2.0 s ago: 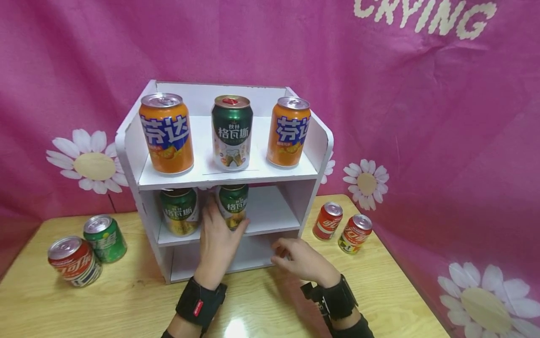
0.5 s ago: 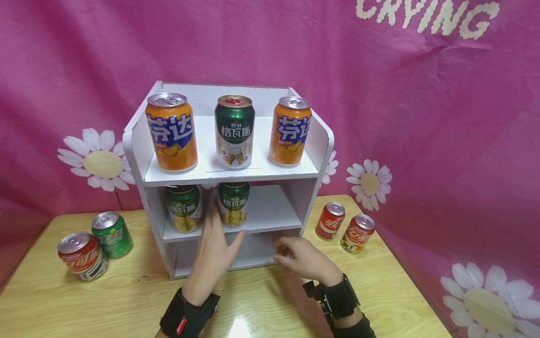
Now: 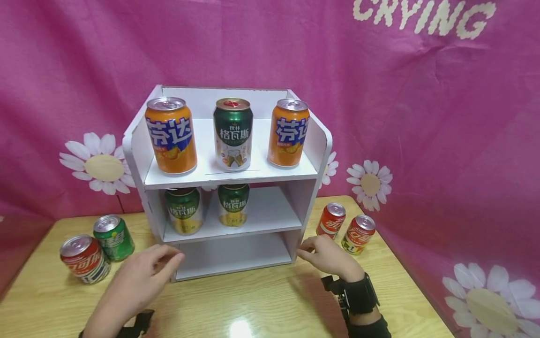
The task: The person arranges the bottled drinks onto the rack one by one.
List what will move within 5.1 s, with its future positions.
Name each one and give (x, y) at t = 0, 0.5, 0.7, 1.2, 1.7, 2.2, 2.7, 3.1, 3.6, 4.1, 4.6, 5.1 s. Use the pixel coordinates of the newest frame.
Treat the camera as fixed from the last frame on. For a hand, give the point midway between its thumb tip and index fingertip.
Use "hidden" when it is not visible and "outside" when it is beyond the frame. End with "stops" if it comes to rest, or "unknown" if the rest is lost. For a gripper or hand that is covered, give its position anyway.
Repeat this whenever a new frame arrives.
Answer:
red and yellow Coca-Cola can: (359, 235) (359, 235) (359, 235) (353, 233) (353, 232) (353, 235) (352, 238) (350, 239) (346, 232) (337, 244) (308, 240) (286, 228)
left hand: (192, 250) (141, 251) (139, 250) (140, 251) (142, 251) (143, 251) (143, 251) (146, 250) stops
right hand: (300, 250) (344, 218) (356, 213) (357, 217) (355, 218) (356, 220) (352, 222) (350, 223) (346, 219) (336, 231) (305, 228) (284, 216)

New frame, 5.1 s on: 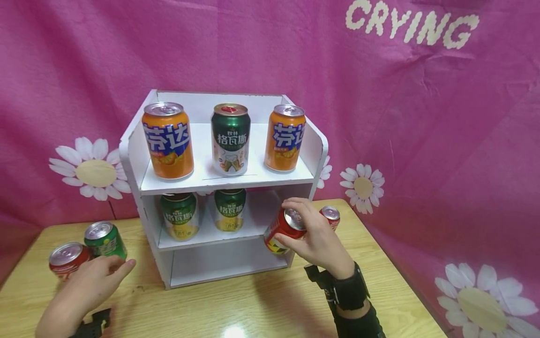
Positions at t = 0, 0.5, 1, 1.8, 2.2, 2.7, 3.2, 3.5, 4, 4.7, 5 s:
red and yellow Coca-Cola can: (285, 232) (282, 221) (278, 215) (277, 209) stops
right hand: (281, 220) (276, 207) (271, 201) (280, 199) (281, 201) (284, 200) (285, 199) (283, 201) stops

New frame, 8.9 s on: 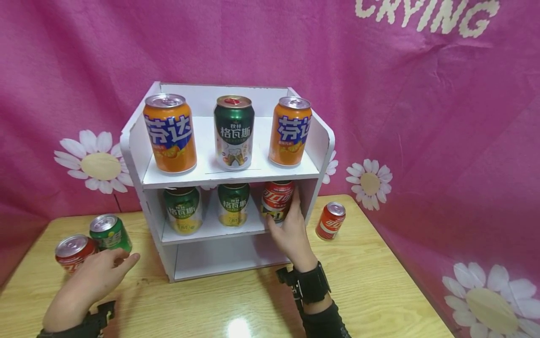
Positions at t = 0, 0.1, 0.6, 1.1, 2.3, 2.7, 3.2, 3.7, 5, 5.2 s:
red Coca-Cola can: (330, 221) (330, 221) (330, 221) (330, 221) (328, 220) (328, 221) (329, 231) (331, 250) (254, 268) (241, 267)
right hand: (285, 199) (285, 200) (284, 204) (302, 225) (329, 205) (327, 206) (326, 217) (326, 235) (248, 258) (235, 259)

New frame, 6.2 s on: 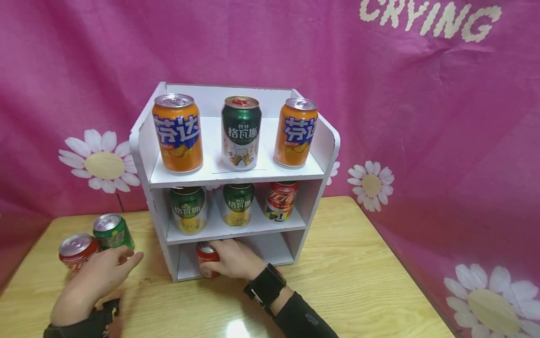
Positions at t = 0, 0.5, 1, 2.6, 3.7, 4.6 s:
red Coca-Cola can: (209, 258) (203, 254) (196, 254) stops
right hand: (207, 251) (204, 243) (197, 243) (201, 245) (198, 244) (198, 248)

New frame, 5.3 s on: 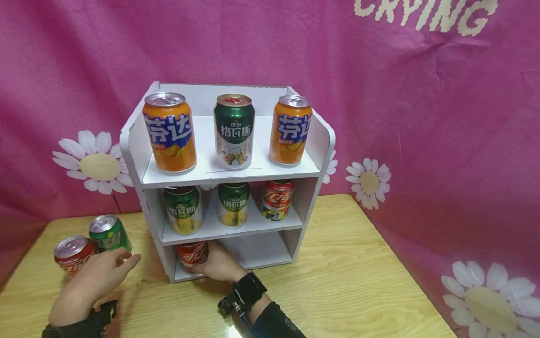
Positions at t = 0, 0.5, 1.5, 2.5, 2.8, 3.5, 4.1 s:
left hand: (147, 252) (147, 252) (148, 252) (142, 236) (111, 231) (96, 237) (95, 237)
right hand: (196, 249) (196, 247) (196, 247) (198, 246) (226, 247) (275, 261) (270, 267)

